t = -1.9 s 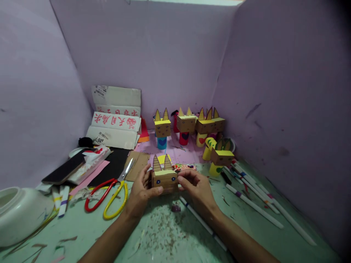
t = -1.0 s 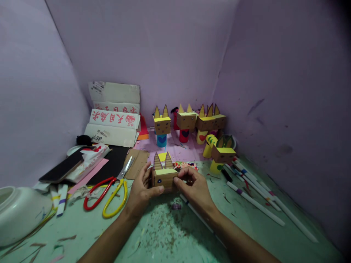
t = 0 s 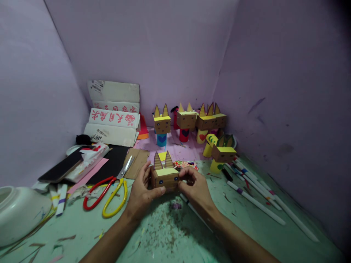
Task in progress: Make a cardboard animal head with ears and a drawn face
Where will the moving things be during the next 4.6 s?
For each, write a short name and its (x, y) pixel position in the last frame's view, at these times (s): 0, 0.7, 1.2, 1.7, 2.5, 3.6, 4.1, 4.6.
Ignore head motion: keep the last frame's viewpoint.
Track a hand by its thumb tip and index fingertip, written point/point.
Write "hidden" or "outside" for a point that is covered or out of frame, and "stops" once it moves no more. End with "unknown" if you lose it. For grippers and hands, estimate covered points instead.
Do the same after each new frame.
cardboard animal head with ears: (165, 179) (166, 179) (165, 178) (164, 177) (164, 177) (151, 165) (138, 158) (141, 159)
left hand: (166, 186)/(150, 162) (166, 187)/(150, 162) (165, 186)/(150, 161) (164, 185)/(149, 161) (164, 185)/(152, 160) (152, 176)/(139, 154) (139, 165)/(127, 153) (140, 165)/(128, 152)
right hand: (178, 181)/(180, 178) (178, 181)/(181, 179) (181, 180)/(180, 170) (174, 181)/(173, 169) (174, 182)/(174, 170) (186, 169)/(184, 167) (200, 189)/(207, 194) (185, 185)/(184, 189)

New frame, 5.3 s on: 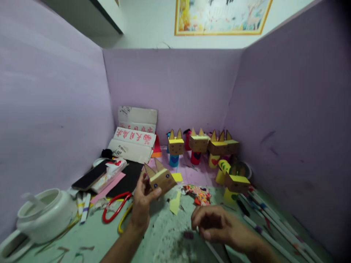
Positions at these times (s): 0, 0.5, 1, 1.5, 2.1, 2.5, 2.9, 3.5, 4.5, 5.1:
cardboard animal head with ears: (162, 182) (175, 194) (181, 199) (183, 196) (188, 194) (177, 198) (178, 195) (180, 197) (195, 190) (173, 188)
left hand: (160, 185)/(149, 169) (171, 198)/(160, 176) (176, 205)/(164, 180) (170, 199)/(163, 180) (172, 204)/(168, 186) (173, 204)/(169, 183) (169, 197)/(172, 187) (174, 204)/(172, 184) (176, 207)/(171, 181) (171, 201)/(168, 181)
right hand: (203, 233)/(197, 234) (196, 199)/(193, 192) (192, 206)/(192, 196) (195, 204)/(195, 194) (199, 198)/(197, 192) (194, 215)/(192, 191) (194, 210)/(195, 193) (191, 213)/(188, 187) (209, 193)/(198, 187) (198, 200)/(192, 186)

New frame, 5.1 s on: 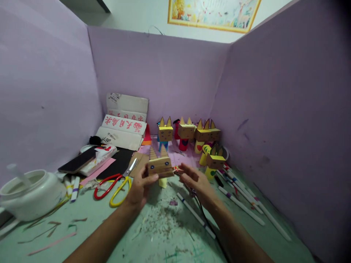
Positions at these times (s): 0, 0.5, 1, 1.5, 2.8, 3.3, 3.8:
cardboard animal head with ears: (161, 167) (154, 168) (149, 164) (151, 166) (167, 173) (170, 173) (163, 171)
left hand: (159, 176)/(157, 162) (156, 176)/(154, 164) (150, 172)/(146, 162) (152, 172)/(149, 162) (162, 178)/(164, 170) (163, 178)/(165, 171) (159, 176)/(157, 169)
right hand: (182, 174)/(178, 166) (214, 187)/(216, 197) (203, 215)/(203, 221) (195, 217)/(194, 217) (177, 178)/(174, 178) (179, 177)/(176, 177) (244, 190)/(242, 193)

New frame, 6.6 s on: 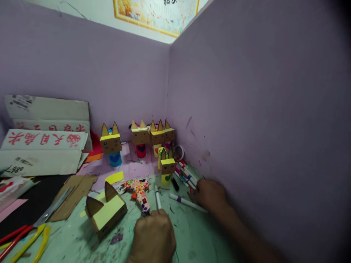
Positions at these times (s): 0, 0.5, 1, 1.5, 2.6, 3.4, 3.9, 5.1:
cardboard animal head with ears: (107, 214) (107, 214) (107, 214) (107, 214) (111, 210) (118, 210) (120, 209) (121, 208)
white marker with red tip and orange band: (194, 187) (209, 222) outside (145, 235) (119, 212) (134, 221) (131, 218) (130, 216)
small white marker cap: hidden (191, 203) outside outside hidden hidden hidden hidden
left hand: (161, 217)/(161, 225) (156, 238)/(164, 221) outside (71, 249)/(60, 217) (98, 236)/(107, 193) (110, 234)/(113, 202) (111, 234)/(113, 202) (112, 232)/(113, 202)
right hand: (196, 190)/(196, 193) (214, 228)/(214, 238) outside (144, 227)/(146, 226) (113, 226)/(126, 191) (124, 216)/(123, 213) (122, 215)/(119, 223) (120, 215)/(119, 222)

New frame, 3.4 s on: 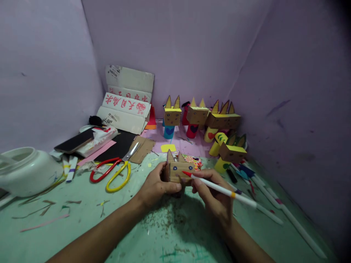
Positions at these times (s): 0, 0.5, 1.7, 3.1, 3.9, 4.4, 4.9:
white marker with red tip and orange band: (219, 188) (215, 184) (213, 182) (220, 181) (226, 182) (225, 181) (223, 179)
right hand: (195, 179)/(192, 176) (192, 177)/(190, 183) (190, 177)/(189, 182) (196, 176)/(194, 179) (204, 175)/(201, 181) stops

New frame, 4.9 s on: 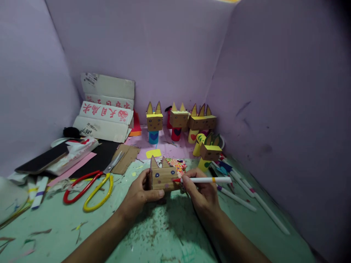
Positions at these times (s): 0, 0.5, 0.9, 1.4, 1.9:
cardboard animal head with ears: (164, 178) (157, 170) stops
white marker with red tip and orange band: (202, 180) (197, 174) (192, 182) (192, 178) (186, 187)
small white marker cap: hidden hidden (129, 221) (143, 215) (157, 208)
left hand: (165, 191)/(160, 170) (157, 176)/(154, 166) (130, 164)/(132, 165) (135, 216)/(136, 221) (162, 214)/(160, 210)
right hand: (184, 177)/(183, 184) (191, 172)/(190, 191) (188, 177)/(188, 198) (185, 178)/(184, 194) (172, 193)/(171, 200)

